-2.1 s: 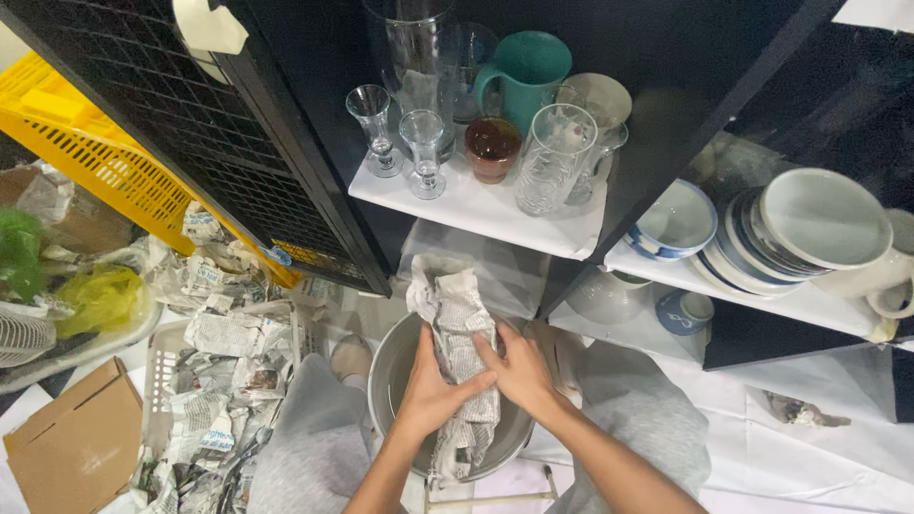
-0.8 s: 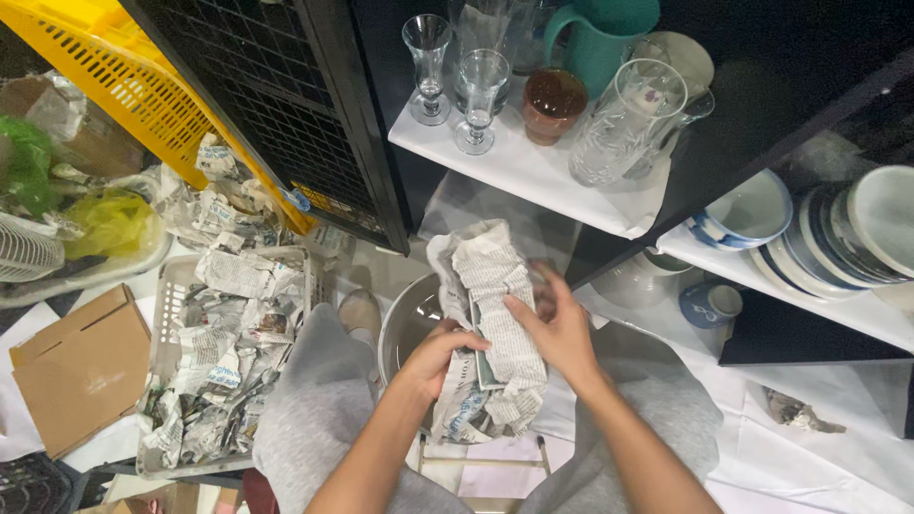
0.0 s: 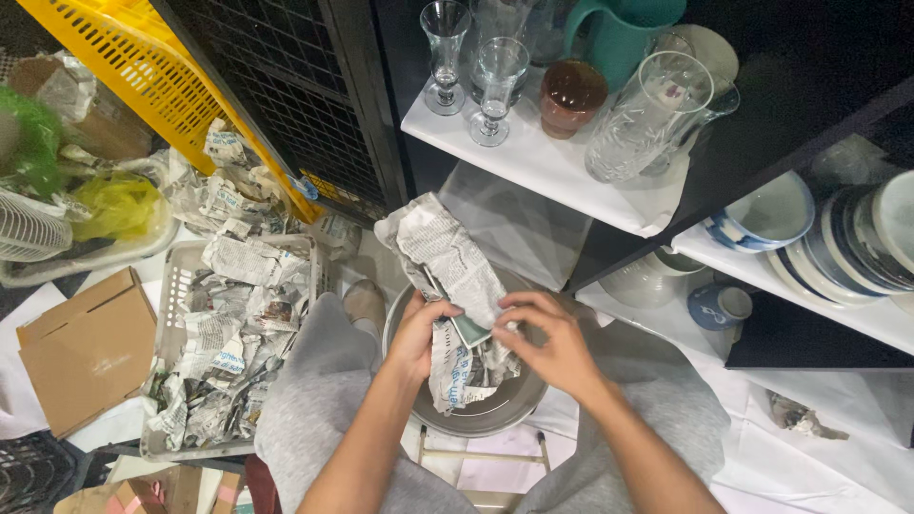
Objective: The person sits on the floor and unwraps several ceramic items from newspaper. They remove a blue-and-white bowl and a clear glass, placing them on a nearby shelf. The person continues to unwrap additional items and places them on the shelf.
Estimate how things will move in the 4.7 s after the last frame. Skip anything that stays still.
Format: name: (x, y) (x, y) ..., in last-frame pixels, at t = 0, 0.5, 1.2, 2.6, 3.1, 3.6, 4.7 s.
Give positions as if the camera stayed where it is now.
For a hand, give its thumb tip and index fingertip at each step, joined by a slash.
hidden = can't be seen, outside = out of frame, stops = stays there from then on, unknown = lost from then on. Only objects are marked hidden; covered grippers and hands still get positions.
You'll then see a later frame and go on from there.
newspaper sheet: (446, 288) (459, 275) (464, 282) (476, 317) (483, 296) (485, 308) (488, 290)
green rectangular divided dish: (457, 308) (464, 297) (475, 302) (549, 247) (560, 229) stops
left hand: (454, 311)/(447, 278) (444, 312)/(441, 284) (443, 294)/(455, 285) (460, 327)/(453, 285) (455, 319)/(452, 283) (415, 304)/(427, 294) (407, 311)/(412, 298)
right hand: (499, 338)/(501, 322) (536, 296)/(535, 289) (498, 319)/(498, 328) (568, 240)/(564, 231) (518, 306)/(545, 244) (570, 325)/(560, 287) (573, 323)/(559, 318)

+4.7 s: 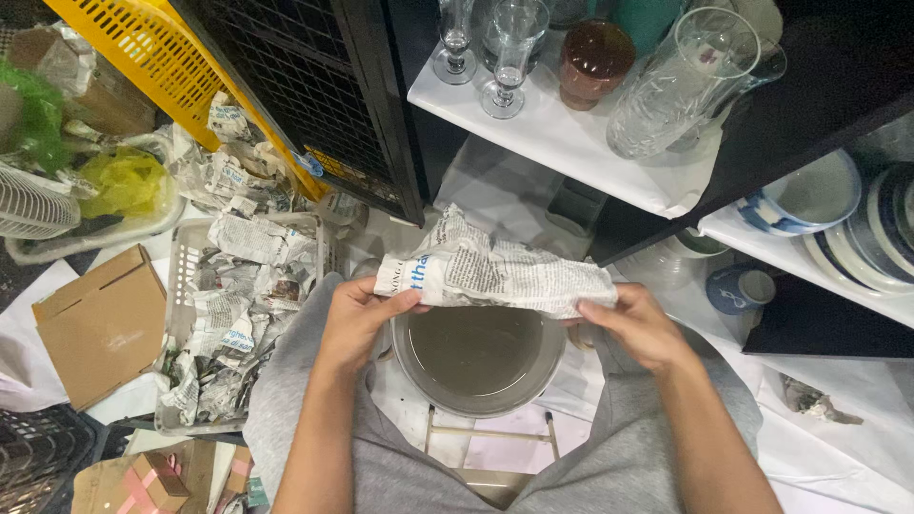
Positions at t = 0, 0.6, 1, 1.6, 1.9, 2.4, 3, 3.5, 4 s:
newspaper sheet: (496, 274) (489, 272) (481, 303) (489, 292) (494, 292) (523, 344) (491, 296) (501, 281) (497, 310)
left hand: (411, 296)/(417, 283) (408, 278)/(408, 276) (380, 274)/(387, 273) (421, 295)/(396, 241) (433, 306)/(368, 231) (483, 357)/(478, 272) (467, 285)/(472, 256) (464, 296)/(461, 276) (452, 268)/(464, 263)
right hand: (583, 309)/(569, 303) (559, 299)/(561, 280) (570, 289)/(569, 275) (567, 282)/(579, 240) (567, 285)/(568, 258) (548, 324)/(534, 298) (511, 327)/(508, 272) (530, 297)/(530, 258) (524, 309)/(528, 260)

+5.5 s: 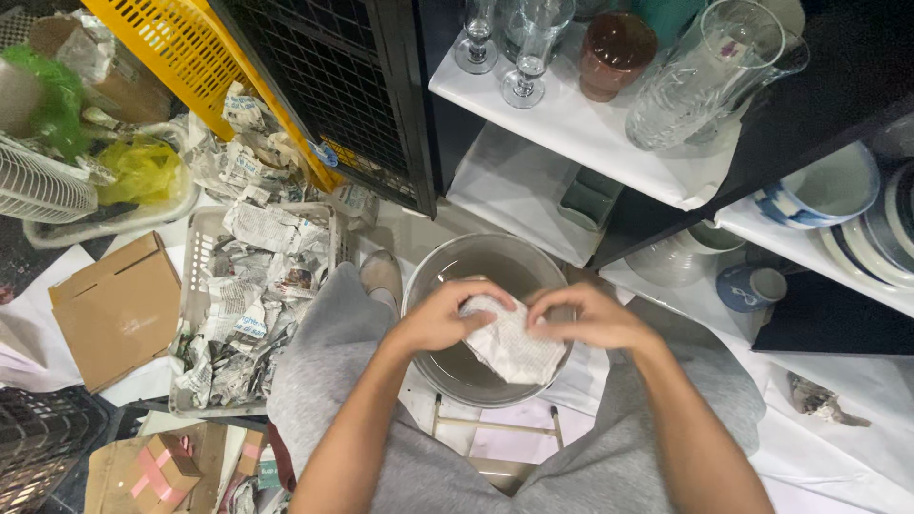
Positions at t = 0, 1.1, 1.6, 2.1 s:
newspaper sheet: (514, 340) (459, 338) (317, 389) (336, 355)
left hand: (492, 317)/(508, 300) (443, 358)/(437, 326) (305, 398)/(309, 376) (333, 371)/(340, 355)
right hand: (537, 330)/(531, 325) (485, 320)/(476, 304) (333, 369)/(324, 354) (325, 367)/(316, 358)

